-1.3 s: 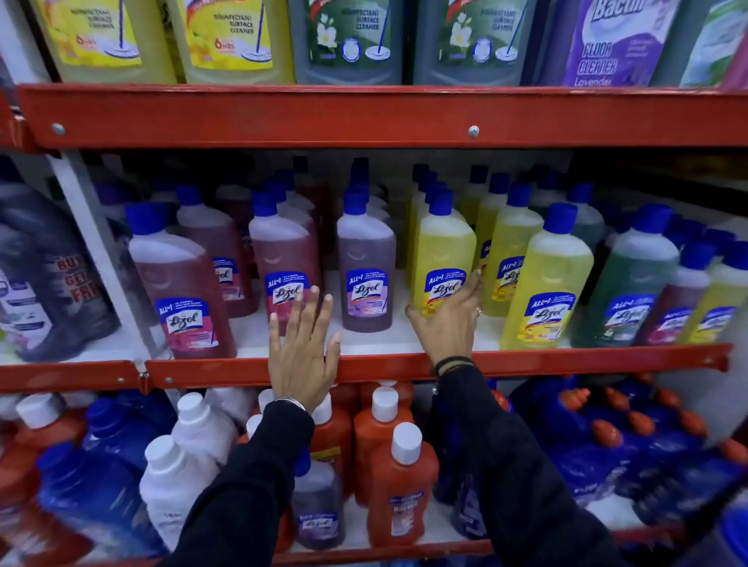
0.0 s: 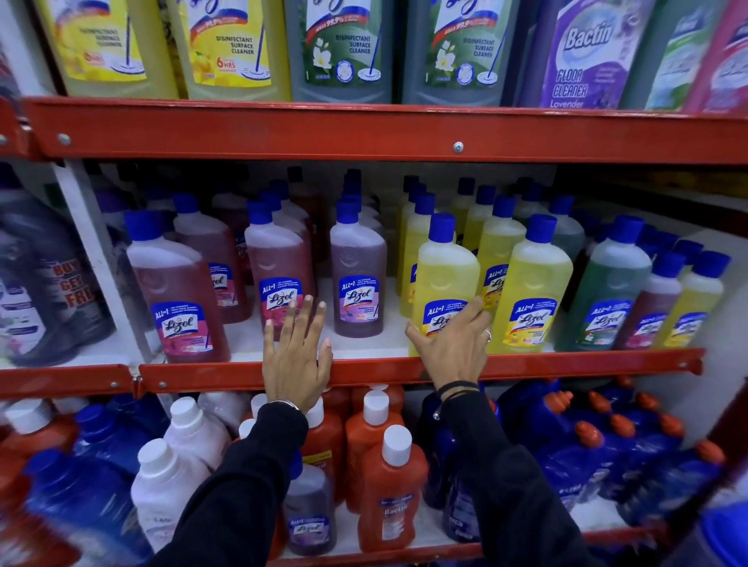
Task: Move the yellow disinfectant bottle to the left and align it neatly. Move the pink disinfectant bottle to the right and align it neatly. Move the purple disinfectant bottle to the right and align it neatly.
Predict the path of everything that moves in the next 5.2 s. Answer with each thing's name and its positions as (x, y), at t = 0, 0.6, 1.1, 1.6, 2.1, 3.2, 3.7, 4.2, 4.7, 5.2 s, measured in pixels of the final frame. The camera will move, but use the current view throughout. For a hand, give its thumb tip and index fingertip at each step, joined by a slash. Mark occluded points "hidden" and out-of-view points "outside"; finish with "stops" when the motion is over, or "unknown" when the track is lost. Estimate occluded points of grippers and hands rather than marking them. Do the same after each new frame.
purple Lizol disinfectant bottle: (358, 272) (358, 267) (363, 277) (366, 288) (375, 289) (375, 289) (375, 289) (375, 289) (375, 289) (362, 289)
pink Lizol disinfectant bottle: (279, 274) (279, 274) (279, 274) (279, 274) (279, 274) (270, 288) (259, 293) stops
left hand: (324, 341)/(318, 307) (274, 348)/(266, 306) (275, 349)/(268, 306) (276, 349)/(270, 309) (233, 348)/(208, 305) (228, 346)/(206, 305) (233, 352)/(223, 313) (223, 332)/(240, 307) (258, 342)/(255, 313) (313, 319)/(331, 303)
right hand: (408, 322)/(480, 296) (326, 314)/(390, 284) (328, 311)/(388, 289) (330, 328)/(396, 301) (255, 332)/(302, 299) (241, 338)/(306, 303) (281, 319)/(306, 313) (303, 316)/(284, 323) (366, 338)/(360, 316) (397, 317)/(366, 319)

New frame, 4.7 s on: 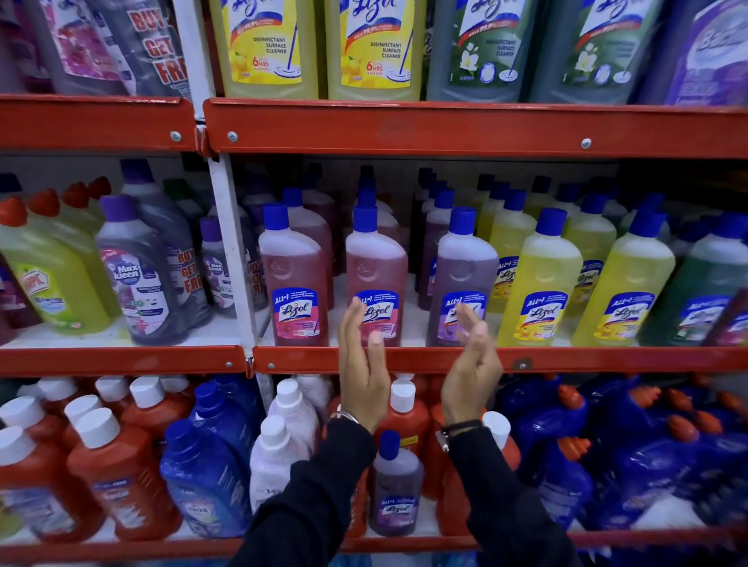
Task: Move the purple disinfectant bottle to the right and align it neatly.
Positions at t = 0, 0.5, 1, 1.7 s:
left hand: (373, 327)/(364, 300) (425, 306)/(424, 294) (431, 314)/(422, 300) (517, 304)/(510, 288)
right hand: (479, 325)/(461, 306) (497, 308)/(463, 309) (510, 316)/(478, 310) (591, 315)/(557, 307)

